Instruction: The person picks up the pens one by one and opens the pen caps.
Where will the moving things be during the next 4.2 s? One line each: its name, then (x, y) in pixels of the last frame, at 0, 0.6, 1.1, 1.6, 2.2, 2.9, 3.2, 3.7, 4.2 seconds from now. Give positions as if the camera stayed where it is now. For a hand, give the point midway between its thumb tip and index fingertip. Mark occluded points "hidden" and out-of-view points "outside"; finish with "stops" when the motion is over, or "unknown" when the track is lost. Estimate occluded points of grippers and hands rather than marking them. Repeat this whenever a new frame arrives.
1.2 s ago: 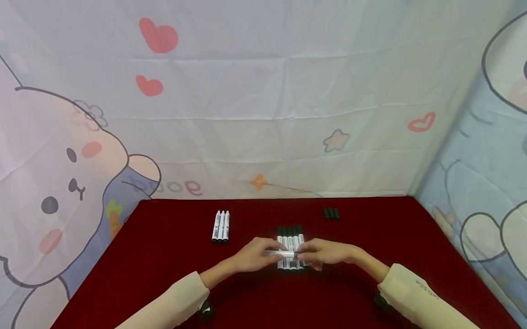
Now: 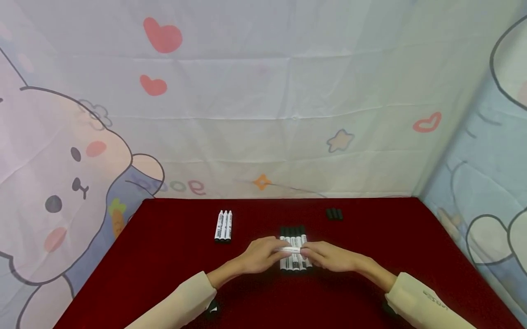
white marker pen: (287, 249) (271, 238) (266, 248) (259, 244) (244, 237) (223, 231) (219, 228) (214, 227) (215, 224)
black marker cap: hidden (332, 231) (328, 244) (325, 245) (325, 250) (324, 250) (325, 250) (324, 253) (324, 255)
left hand: (288, 247) (270, 237) (268, 243) (261, 238) (245, 230) (227, 222) (223, 220) (218, 219) (218, 217)
right hand: (300, 250) (327, 232) (320, 243) (318, 244) (319, 249) stops

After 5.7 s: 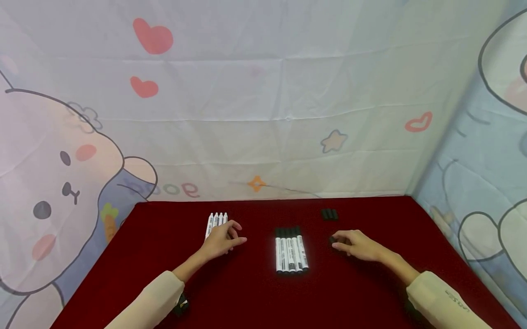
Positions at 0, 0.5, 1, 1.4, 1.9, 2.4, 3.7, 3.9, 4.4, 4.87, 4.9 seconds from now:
black marker cap: (333, 239) (337, 230) (341, 220) (342, 214) stops
white marker pen: (278, 255) (278, 255) (278, 255) (278, 255) (278, 255) (279, 254) (261, 248) (262, 243) (275, 251) (278, 254) (279, 254)
black marker cap: (278, 233) (278, 233) (278, 233) (278, 233) (278, 233) (278, 233) (277, 237) (281, 234) (298, 246) (299, 253) (299, 253)
left hand: (243, 230) (260, 240) (273, 246) (276, 247) (277, 247) (277, 246) (260, 241) (259, 237) (268, 242) stops
right hand: (326, 238) (330, 227) (333, 217) (333, 211) (335, 209) (333, 208) (311, 232) (307, 233) (297, 237) (293, 250) (293, 251)

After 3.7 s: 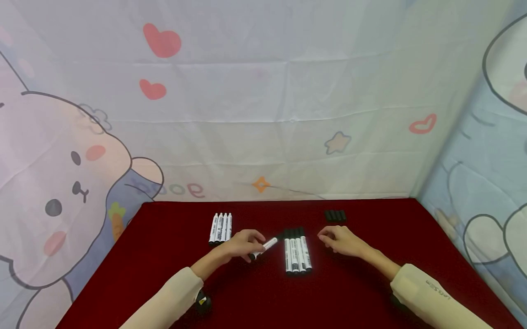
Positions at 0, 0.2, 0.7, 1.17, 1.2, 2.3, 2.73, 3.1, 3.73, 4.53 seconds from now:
white marker pen: (264, 248) (266, 243) (279, 251) (282, 254) (282, 254) (285, 259) (283, 258) (284, 257) (260, 240) (260, 246)
black marker cap: (281, 237) (285, 234) (301, 247) (302, 253) (303, 253) (298, 259) (309, 249) (318, 241) (333, 227) (314, 259)
left hand: (263, 241) (263, 237) (271, 242) (274, 245) (274, 245) (281, 255) (283, 254) (283, 253) (261, 241) (263, 240)
right hand: (314, 233) (310, 234) (300, 237) (296, 250) (296, 251) (295, 256) (293, 258) (295, 257) (323, 233) (308, 257)

